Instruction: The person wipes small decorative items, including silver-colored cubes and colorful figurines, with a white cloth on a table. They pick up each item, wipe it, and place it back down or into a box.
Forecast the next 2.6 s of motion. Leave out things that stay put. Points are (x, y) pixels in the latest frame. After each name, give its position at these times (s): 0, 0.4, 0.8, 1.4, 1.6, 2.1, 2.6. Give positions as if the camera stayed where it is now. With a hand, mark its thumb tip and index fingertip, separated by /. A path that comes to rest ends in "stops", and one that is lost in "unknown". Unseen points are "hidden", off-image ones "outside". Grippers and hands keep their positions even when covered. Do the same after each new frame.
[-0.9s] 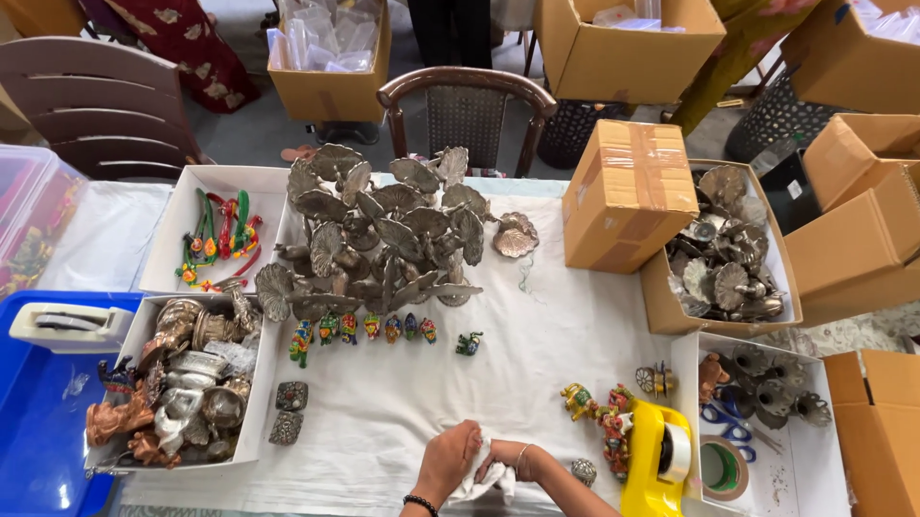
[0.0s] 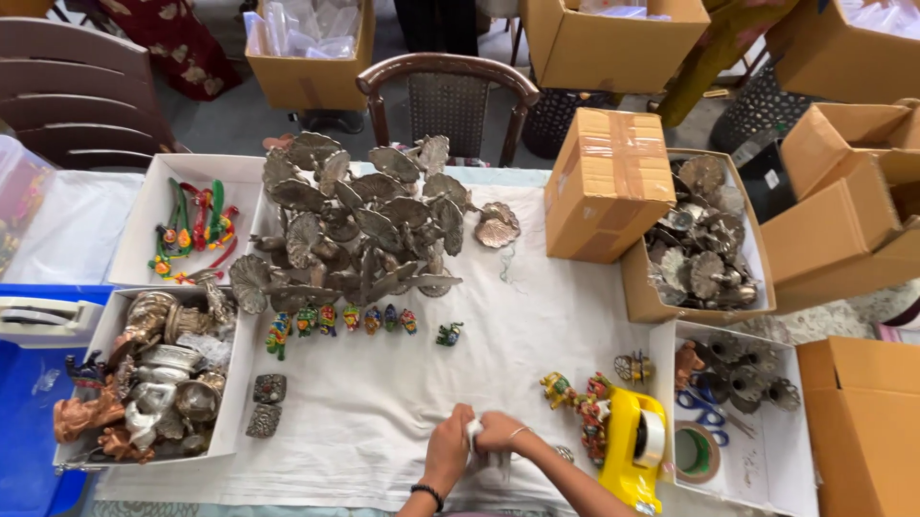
white wiping cloth: (483, 448) (478, 411) (521, 356) (451, 407) (449, 412) (453, 403) (463, 371)
left hand: (473, 415)/(472, 417) (471, 386)/(467, 394) (455, 380)/(462, 388) (444, 385)/(456, 390) (441, 386)/(450, 395) (443, 384)/(457, 394) (451, 393)/(461, 394)
right hand: (478, 459)/(478, 452) (482, 411)/(483, 411) (500, 381)/(508, 358) (445, 397)/(438, 382) (443, 384)/(448, 384) (448, 381)/(450, 382) (461, 358)/(463, 360)

